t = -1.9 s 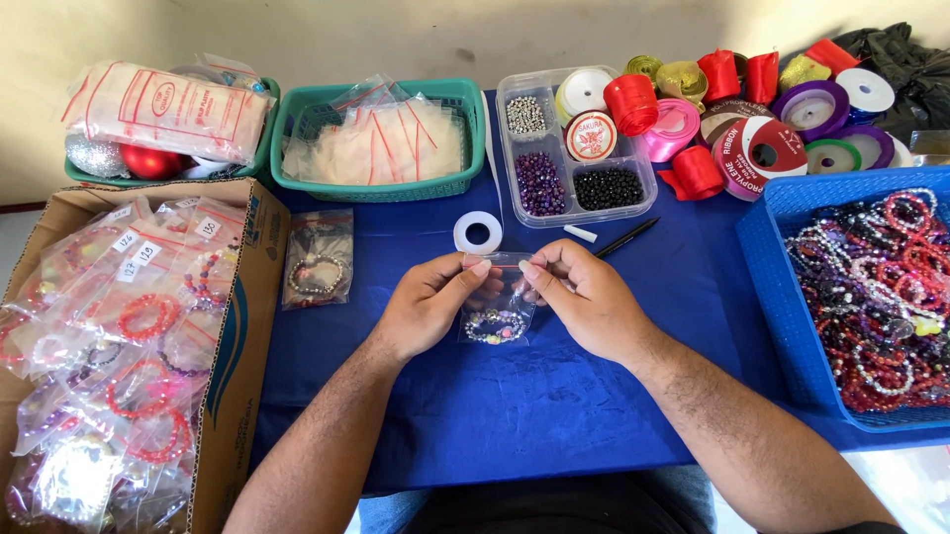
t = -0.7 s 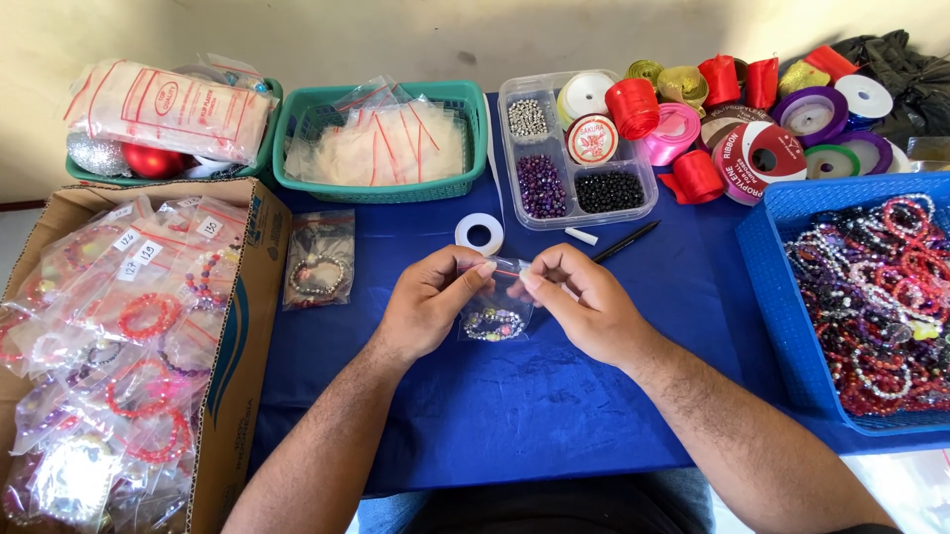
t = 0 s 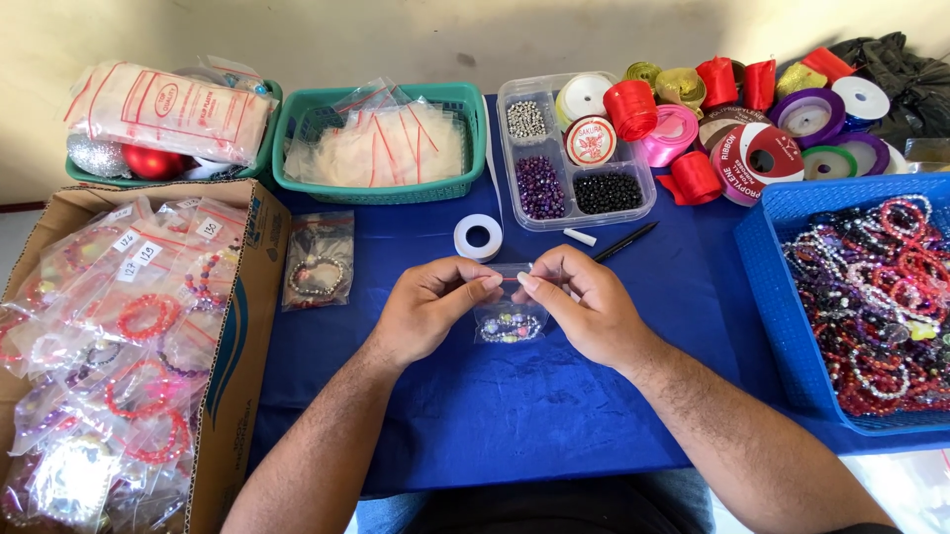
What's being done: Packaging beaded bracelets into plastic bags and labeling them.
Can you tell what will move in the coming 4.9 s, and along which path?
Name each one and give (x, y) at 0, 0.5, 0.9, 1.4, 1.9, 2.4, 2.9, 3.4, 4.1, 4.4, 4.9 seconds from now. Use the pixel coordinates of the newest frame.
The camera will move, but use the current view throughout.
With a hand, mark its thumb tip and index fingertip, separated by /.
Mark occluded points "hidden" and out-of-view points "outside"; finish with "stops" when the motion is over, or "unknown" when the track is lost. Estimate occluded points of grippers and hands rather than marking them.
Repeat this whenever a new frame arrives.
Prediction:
clear zip bag with multicolor beaded bracelet: (509, 307) (511, 317) (507, 309) (497, 302) (493, 280) (333, 253) (310, 255) (318, 263) stops
purple beaded bracelet: hidden hidden hidden hidden hidden hidden hidden hidden (808, 252) (826, 232) (606, 282)
left hand: (484, 285)/(496, 282) (493, 296)/(505, 288) (479, 287)/(489, 289) (468, 272)/(481, 272) (446, 240)/(468, 241) (516, 337)/(522, 296) (521, 337)/(532, 288) (517, 346)/(517, 289) (521, 350)/(525, 293) (523, 350)/(527, 294) (519, 332)/(523, 297)
right hand: (531, 285)/(531, 285) (519, 298)/(519, 298) (527, 295)/(529, 294) (536, 271)/(516, 273) (522, 300)/(531, 247) (352, 260)/(342, 232) (320, 266)/(320, 234) (554, 265)/(555, 240) (818, 275)/(832, 266) (847, 246)/(852, 249) (621, 266)/(622, 255)

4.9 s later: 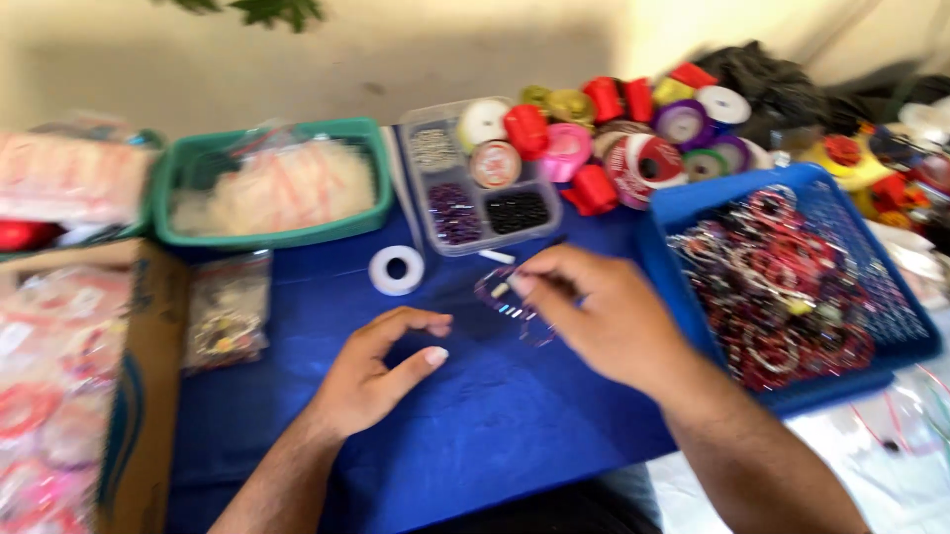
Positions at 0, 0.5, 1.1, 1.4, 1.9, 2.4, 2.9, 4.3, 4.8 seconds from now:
purple beaded bracelet: (511, 300) (429, 310) (423, 314) (423, 328) (430, 329) (423, 324) (423, 340) (435, 337) (453, 286)
small clear zip bag: hidden hidden hidden hidden hidden hidden hidden (397, 344) (416, 352)
left hand: (440, 358)/(443, 322) (430, 335)/(429, 316) (422, 344)/(419, 306) (414, 333)/(416, 316) (417, 336)/(420, 312) (410, 326)/(411, 310) (322, 239)/(308, 226) (386, 295)/(388, 303) (401, 315)/(413, 314)
right hand: (522, 283)/(523, 272) (444, 303)/(440, 306) (449, 313)/(438, 302) (434, 348)/(431, 329) (442, 339)/(436, 307) (448, 327)/(432, 306) (439, 338)/(428, 321) (444, 334)/(437, 320) (475, 290)/(465, 264)

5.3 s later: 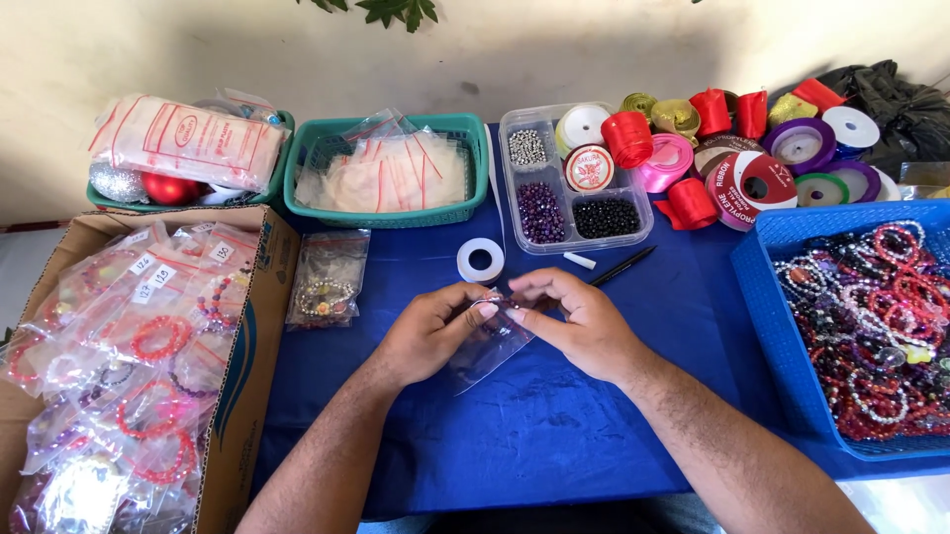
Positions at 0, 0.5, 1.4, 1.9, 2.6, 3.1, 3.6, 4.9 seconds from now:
purple beaded bracelet: (497, 309) (479, 329) (494, 343) (497, 347) (502, 354) (501, 362) (505, 367) (490, 359)
small clear zip bag: (487, 344) (481, 342) (500, 319) (497, 322) (503, 330) (501, 337) (505, 345) (493, 332)
left hand: (488, 309)/(497, 304) (482, 301)/(495, 297) (494, 314)/(491, 306) (488, 302)/(496, 301) (483, 296)/(497, 292) (486, 302)/(493, 302) (489, 304)/(502, 302) (467, 294)/(473, 300)
right hand: (520, 316)/(509, 286) (511, 327)/(503, 319) (527, 297)/(529, 259) (530, 288)/(528, 292) (526, 295)/(525, 298) (517, 304)/(515, 306) (512, 308)/(509, 310) (529, 291)/(526, 303)

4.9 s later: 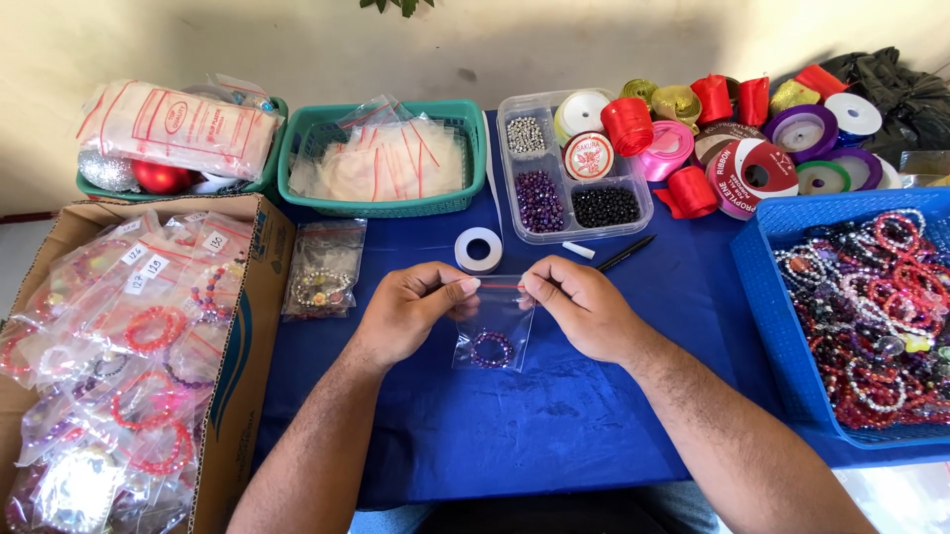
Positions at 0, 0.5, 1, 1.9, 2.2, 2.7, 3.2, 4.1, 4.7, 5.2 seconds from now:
purple beaded bracelet: (490, 350) (481, 328) (403, 279) (301, 293) (303, 291) (307, 288) stops
small clear zip bag: (493, 323) (477, 300) (398, 262) (304, 273) (304, 271) (299, 273) (321, 273) stops
silver and black beaded bracelet: hidden hidden hidden hidden hidden hidden hidden hidden (791, 267) (871, 230)
left hand: (467, 285)/(473, 292) (438, 255)/(458, 259) (492, 312)/(487, 295) (503, 336)/(496, 315) (501, 338)/(493, 320) (502, 335)/(493, 318) (494, 323)/(502, 288) (505, 332)/(501, 308) stops
right hand: (529, 282)/(527, 294) (499, 320)/(511, 258) (419, 258)/(411, 234) (323, 329)/(293, 283) (321, 305)/(299, 288) (314, 311)/(298, 284) (355, 328)/(338, 291) (846, 231)/(850, 208) (807, 280)/(817, 281) (903, 203)/(898, 214)

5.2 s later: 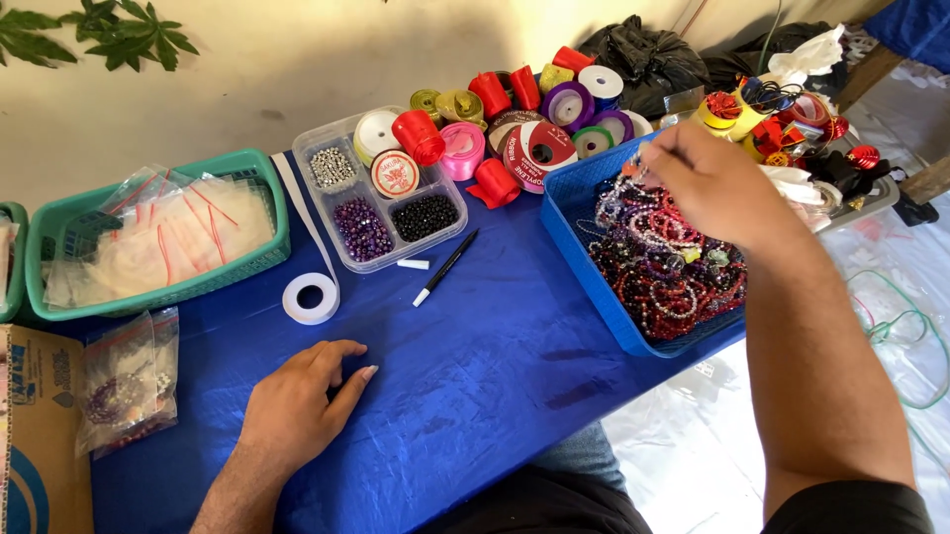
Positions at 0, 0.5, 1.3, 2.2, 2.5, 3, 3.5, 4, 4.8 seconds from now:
silver and black beaded bracelet: (635, 181) (439, 324) (356, 352) (351, 374) (331, 363) (338, 364) (351, 361) (351, 374) (351, 379)
left hand: (369, 376)/(360, 351) (390, 394)/(374, 346) (363, 370)/(356, 348) (343, 378)/(327, 361) (331, 355)/(319, 349) (325, 343)/(317, 320) (328, 358)/(323, 337) (333, 370)/(319, 356) (264, 298)/(248, 290)
right hand: (646, 154)/(649, 163) (488, 255)/(484, 263) (382, 345)/(360, 320) (368, 331)/(367, 315) (351, 391)/(350, 371) (364, 377)/(359, 358) (377, 351)/(368, 334) (375, 363)/(378, 344) (376, 361)/(379, 351)

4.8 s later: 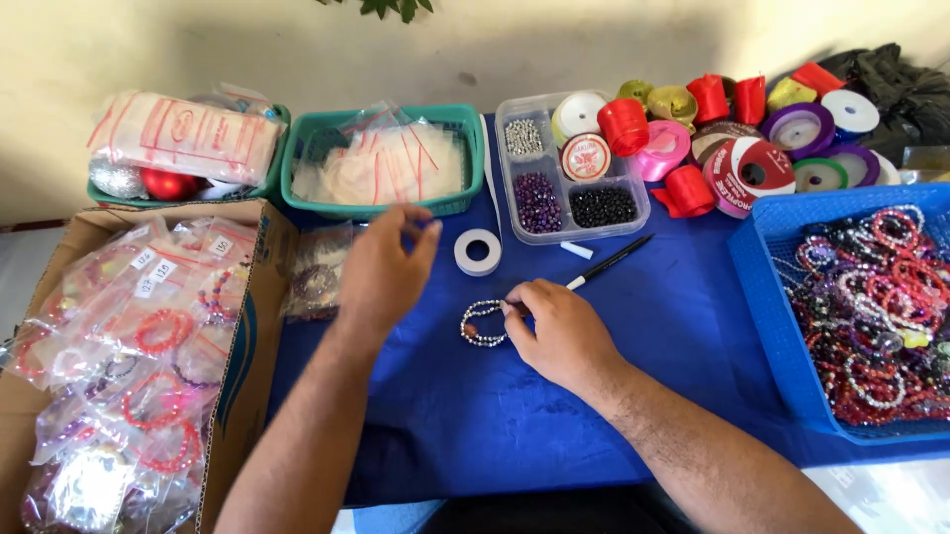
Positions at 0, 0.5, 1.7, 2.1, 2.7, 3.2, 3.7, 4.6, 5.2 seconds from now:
silver and black beaded bracelet: (485, 322) (491, 316) (491, 318) (491, 318) (498, 321) (515, 296) (523, 280) (521, 296) (512, 301)
small clear zip bag: hidden hidden (481, 327) (470, 319) (452, 305) (450, 298) (472, 313) (493, 336) (497, 336)
left hand: (436, 229)/(424, 218) (389, 170)/(367, 132) (487, 269)/(492, 264) (489, 303)/(495, 283) (465, 296)/(462, 266) (454, 288)/(458, 253) (472, 306)/(486, 269) (484, 319)/(508, 288) (507, 327)/(513, 300)
right hand: (510, 315)/(514, 307) (513, 310)/(518, 305) (508, 295)/(511, 290) (508, 291)/(503, 277) (524, 325)/(529, 314) (529, 285)/(534, 274) (543, 271)/(549, 267) (542, 281)/(549, 272) (527, 296)/(531, 278)

